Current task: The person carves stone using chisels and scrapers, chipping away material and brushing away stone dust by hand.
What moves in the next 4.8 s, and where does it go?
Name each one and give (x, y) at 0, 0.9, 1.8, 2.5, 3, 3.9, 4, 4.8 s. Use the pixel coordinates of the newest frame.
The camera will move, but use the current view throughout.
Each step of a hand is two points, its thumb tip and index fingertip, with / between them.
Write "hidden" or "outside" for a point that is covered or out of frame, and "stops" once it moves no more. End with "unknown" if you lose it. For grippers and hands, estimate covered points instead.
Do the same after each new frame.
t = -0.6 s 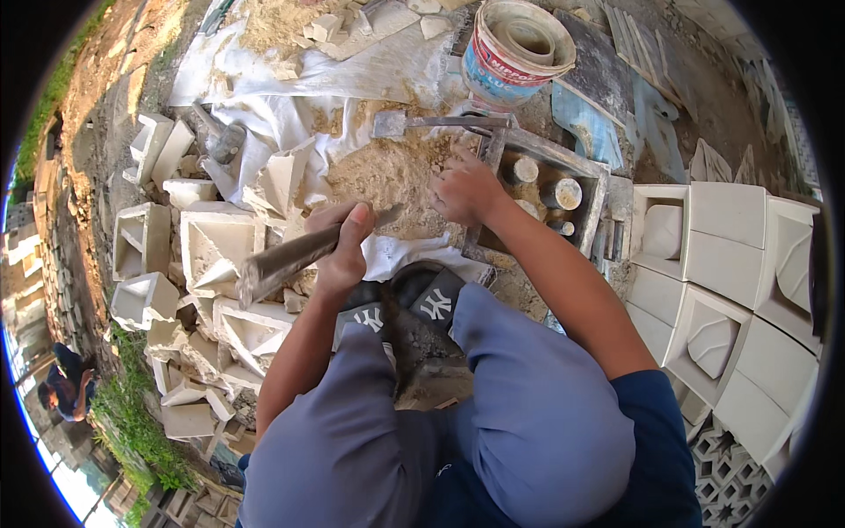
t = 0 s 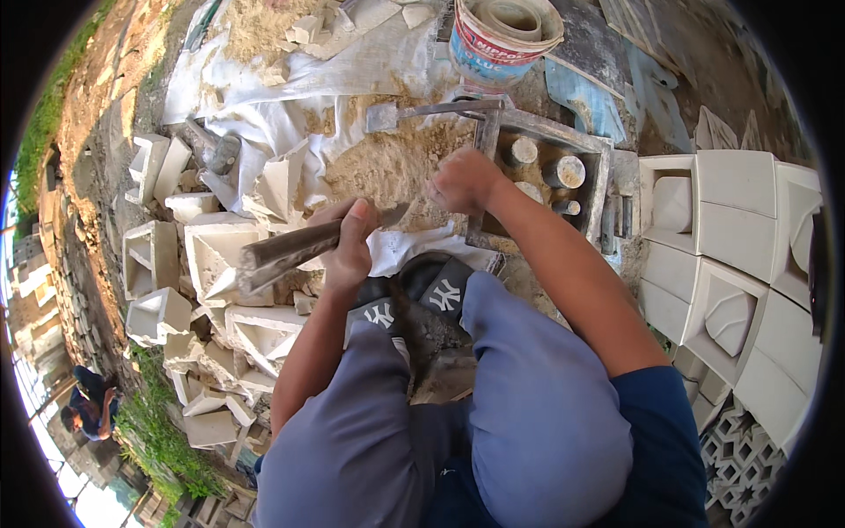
bunch of long metal chisels: (317, 242) (309, 243) (312, 258) (303, 241) (302, 259) (314, 249) (318, 250) (344, 230)
left hand: (358, 205)/(360, 236) (347, 203)/(354, 237) (347, 214)/(345, 240) (336, 204)/(335, 232) (340, 213)/(339, 240) (359, 204)/(371, 223) (363, 202)/(375, 221) (389, 194)/(388, 215)

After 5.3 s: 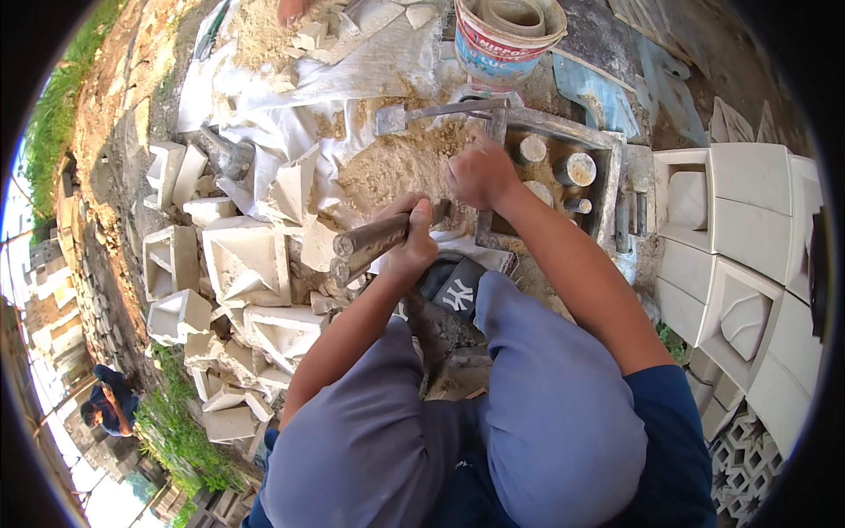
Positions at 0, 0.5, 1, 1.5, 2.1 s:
bunch of long metal chisels: (385, 234) (367, 265) (401, 259) (394, 274) (328, 246)
left hand: (418, 203)/(426, 215) (413, 220)/(427, 228) (434, 231)/(435, 236) (432, 239)/(435, 243) (296, 285)/(353, 228)

